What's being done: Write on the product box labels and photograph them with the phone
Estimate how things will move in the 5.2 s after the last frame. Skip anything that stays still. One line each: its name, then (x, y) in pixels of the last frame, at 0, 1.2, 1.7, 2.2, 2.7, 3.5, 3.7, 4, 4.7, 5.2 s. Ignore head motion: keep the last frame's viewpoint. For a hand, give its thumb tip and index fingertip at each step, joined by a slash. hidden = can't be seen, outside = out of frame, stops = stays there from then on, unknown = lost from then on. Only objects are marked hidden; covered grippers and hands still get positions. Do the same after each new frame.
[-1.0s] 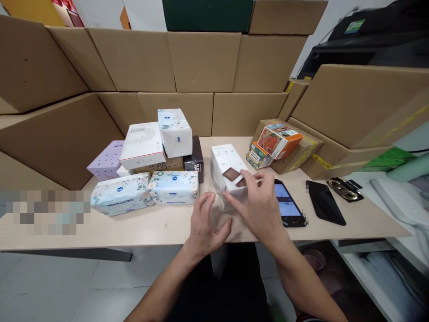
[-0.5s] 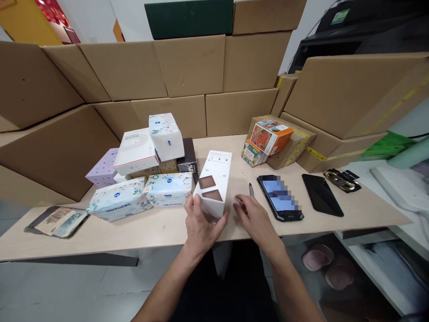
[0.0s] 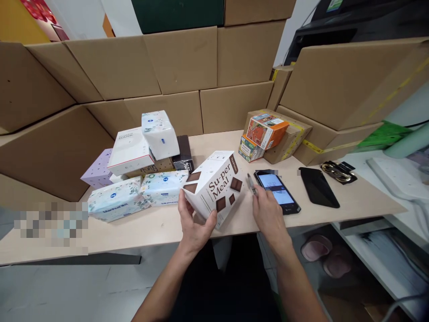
white Su-per Meal box: (214, 186) (236, 197) (231, 183) (232, 192) (231, 196) (228, 192) stops
black and clear pen: (253, 188) (287, 199) (269, 190) (273, 193) (269, 193) (269, 179) (242, 180) (238, 181) stops
left hand: (214, 210)/(179, 191) (204, 217)/(201, 197) (203, 207)/(200, 190) (201, 206)/(202, 192) (197, 205)/(201, 197) (245, 217)/(231, 195) (245, 216)/(230, 194) stops
right hand: (256, 196)/(252, 187) (276, 209)/(278, 202) (262, 200)/(261, 193) (267, 203)/(267, 196) (269, 202)/(263, 196) (263, 173)/(255, 175) (234, 177)/(229, 177) (230, 180)/(229, 185) stops

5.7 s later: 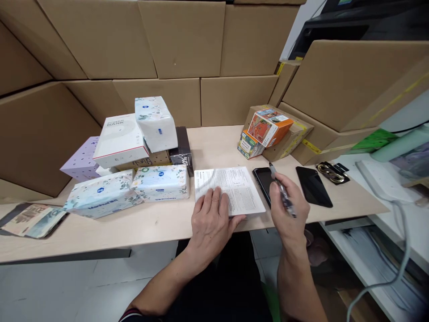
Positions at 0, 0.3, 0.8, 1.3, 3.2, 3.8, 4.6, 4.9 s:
black and clear pen: (282, 191) (272, 200) (259, 213) stops
rugged black phone: (264, 182) (274, 188) (272, 190) (272, 186) (236, 188) (278, 182) (280, 189) (285, 190)
left hand: (244, 214)/(226, 195) (241, 211)/(224, 193) (244, 209)/(226, 191) (233, 204)/(227, 190) unknown
right hand: (272, 187)/(273, 174) (261, 200)/(248, 187) (265, 203)/(286, 187) (266, 201)/(289, 184) (232, 206)/(255, 181) (267, 197)/(298, 181) (272, 200)/(290, 188) (269, 199)/(263, 191)

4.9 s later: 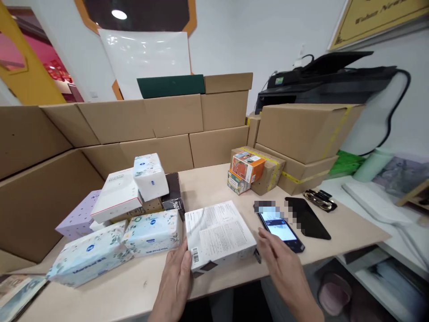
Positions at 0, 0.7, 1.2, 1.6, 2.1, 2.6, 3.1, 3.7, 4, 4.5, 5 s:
white Su-per Meal box: (219, 235) (216, 225) (203, 193) (203, 191) (193, 184) (194, 188) stops
small orange box with red picture: (248, 166) (248, 166) (248, 166) (248, 166) (250, 165) (247, 180) (223, 231) (222, 227) (220, 234) (222, 235) (222, 241)
left hand: (189, 254)/(191, 236) (206, 261)/(178, 229) (208, 221)/(206, 199) (213, 220)/(220, 201) (206, 198)/(212, 198) (223, 244)/(226, 230) (206, 245)/(202, 226) (217, 251)/(209, 223) (209, 258)/(204, 236) (206, 240)/(205, 220) (205, 246)/(204, 231)
right hand: (260, 239)/(257, 230) (244, 225)/(241, 214) (256, 228)/(255, 216) (262, 227)/(259, 217) (257, 182)/(265, 161) (249, 190)/(257, 169) (225, 251)/(236, 221) (231, 247)/(231, 231) (232, 256)/(230, 241) (221, 267)/(235, 241) (238, 239)/(234, 229)

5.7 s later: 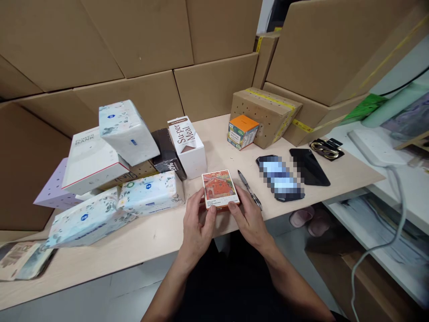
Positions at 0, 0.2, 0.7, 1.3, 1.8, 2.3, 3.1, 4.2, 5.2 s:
black and clear pen: (249, 190) (249, 190) (244, 180) (236, 188) (253, 183) (300, 198) (256, 178) (269, 183) (236, 181)
rugged black phone: (280, 177) (280, 177) (280, 177) (280, 177) (280, 177) (280, 177) (280, 177) (280, 177) (271, 173)
left hand: (212, 208)/(205, 188) (212, 208)/(208, 189) (221, 210)/(203, 191) (217, 208)/(207, 187) (224, 210)/(218, 190) (226, 206)/(224, 192) (231, 209)/(230, 194) (231, 209)/(230, 195) (231, 209)/(227, 199)
right hand: (230, 202)/(230, 183) (235, 203)/(236, 183) (250, 190)/(246, 177) (233, 196)/(229, 190) (252, 195)/(247, 186) (320, 197)/(267, 176) (231, 176)/(228, 180) (241, 174)/(237, 174) (260, 183)/(267, 164)

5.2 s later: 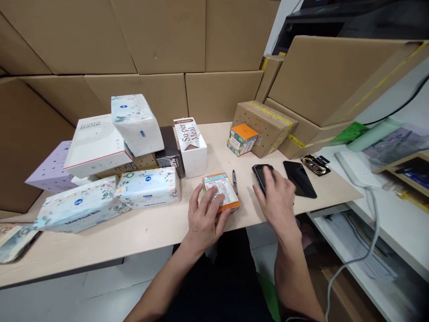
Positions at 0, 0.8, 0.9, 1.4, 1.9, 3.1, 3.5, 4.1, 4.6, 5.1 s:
rugged black phone: (265, 180) (258, 186) (250, 190) (230, 197) (229, 198) (228, 198) (228, 198) (265, 189) (263, 190) (263, 194)
small orange box with red picture: (221, 193) (215, 200) (214, 201) (203, 204) (205, 202) (203, 201) (203, 202) (211, 205) (213, 200) (212, 195)
left hand: (226, 208)/(224, 197) (224, 213)/(222, 194) (221, 213)/(216, 192) (218, 213)/(210, 189) (218, 211)/(210, 189) (218, 209)/(209, 186) (219, 209)/(209, 187) (215, 211)/(209, 191) (212, 210)/(206, 190) (200, 215)/(200, 193)
right hand: (254, 187)/(263, 170) (254, 203)/(274, 182) (247, 210)/(268, 187) (226, 217)/(248, 193) (224, 217)/(246, 193) (224, 216)/(247, 190) (223, 216)/(247, 190) (258, 198)/(282, 184) (254, 201)/(270, 184) (222, 197)/(232, 176)

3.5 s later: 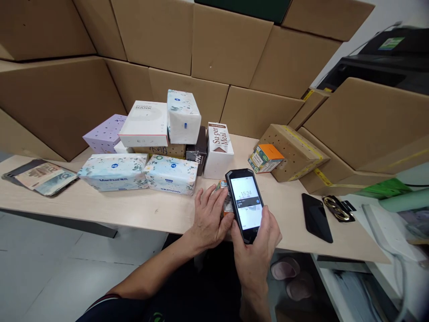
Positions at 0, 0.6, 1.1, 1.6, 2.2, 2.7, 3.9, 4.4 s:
rugged black phone: (247, 205) (280, 212) (280, 211) (285, 212) stops
small orange box with red picture: (226, 199) (234, 203) (236, 201) (236, 195) (237, 150) stops
small orange box with green picture: (266, 158) (266, 158) (266, 158) (266, 158) (266, 158) (262, 157) (226, 197) (227, 197)
left hand: (231, 214)/(228, 189) (227, 214)/(228, 194) (224, 213)/(224, 191) (213, 212)/(217, 192) (222, 213)/(223, 193) (224, 213)/(225, 194) (223, 212)/(216, 184) (220, 209)/(211, 183)
right hand: (234, 222)/(265, 205) (270, 218)/(299, 213) (266, 219)/(287, 209) (238, 203)/(252, 187) (232, 152)/(241, 145) (259, 156)/(271, 151) (229, 223)/(246, 207) (218, 224)/(236, 209)

